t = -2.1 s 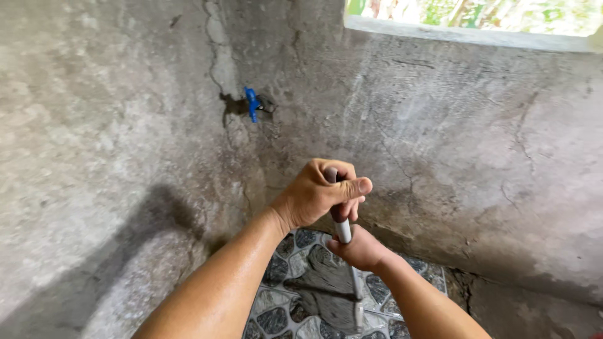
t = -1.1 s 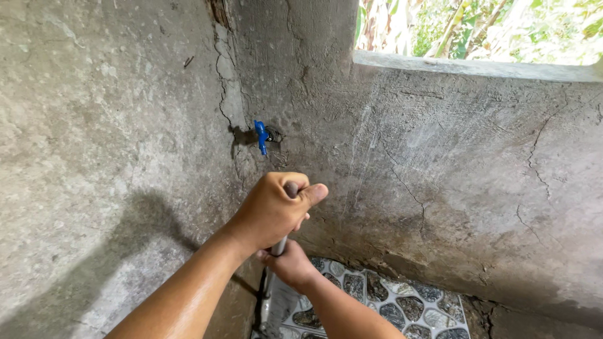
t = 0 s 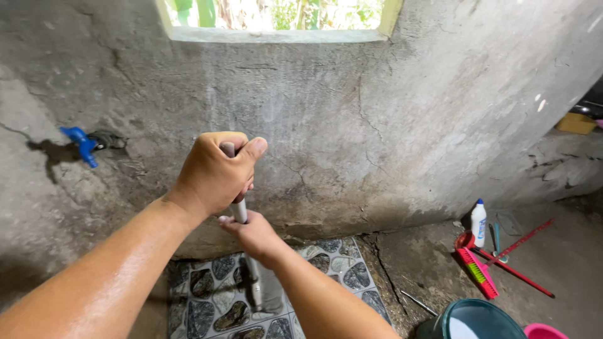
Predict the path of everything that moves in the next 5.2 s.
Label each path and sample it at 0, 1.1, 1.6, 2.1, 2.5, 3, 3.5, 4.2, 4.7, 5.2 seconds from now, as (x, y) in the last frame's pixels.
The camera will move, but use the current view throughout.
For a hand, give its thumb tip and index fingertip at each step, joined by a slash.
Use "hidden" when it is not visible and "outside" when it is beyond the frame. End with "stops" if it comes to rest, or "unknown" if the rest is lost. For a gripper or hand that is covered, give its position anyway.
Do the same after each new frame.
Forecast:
gray string mop with metal handle: (253, 268) (311, 256) (251, 209) (159, 300) (210, 281) (315, 271) (215, 320) (209, 320) (301, 290) (205, 306)
left hand: (264, 143)/(243, 174) (300, 164)/(288, 190) (253, 145)/(240, 177) (169, 200)/(147, 234) (233, 182)/(210, 212) (339, 182)/(321, 210) (288, 207)/(265, 229) (248, 217)/(221, 242) (282, 191)/(271, 226) (212, 187)/(192, 221)
right hand: (219, 221)/(222, 227) (270, 236)/(270, 230) (228, 218)/(227, 210) (131, 267)/(135, 255) (182, 240)/(180, 228) (282, 226)/(278, 211) (224, 248)/(222, 235) (188, 265)/(189, 262) (265, 243)/(269, 241) (192, 250)/(194, 253)

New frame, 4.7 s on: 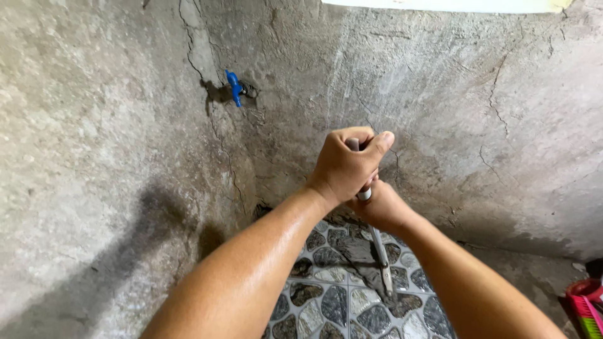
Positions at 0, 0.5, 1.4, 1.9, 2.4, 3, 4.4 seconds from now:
gray string mop with metal handle: (377, 241) (292, 228) (302, 141) (266, 289) outside (270, 310) outside
left hand: (391, 136)/(372, 166) (327, 126)/(305, 149) (319, 124)/(305, 144) (269, 153)/(262, 183) (152, 245)/(149, 292) (236, 200)/(231, 240) (231, 201)/(223, 250)
right hand: (347, 199)/(350, 199) (284, 188)/(285, 192) (271, 187)/(264, 177) (238, 224)/(226, 219) (176, 320)/(181, 317) (232, 284)/(228, 284) (223, 313)/(213, 305)

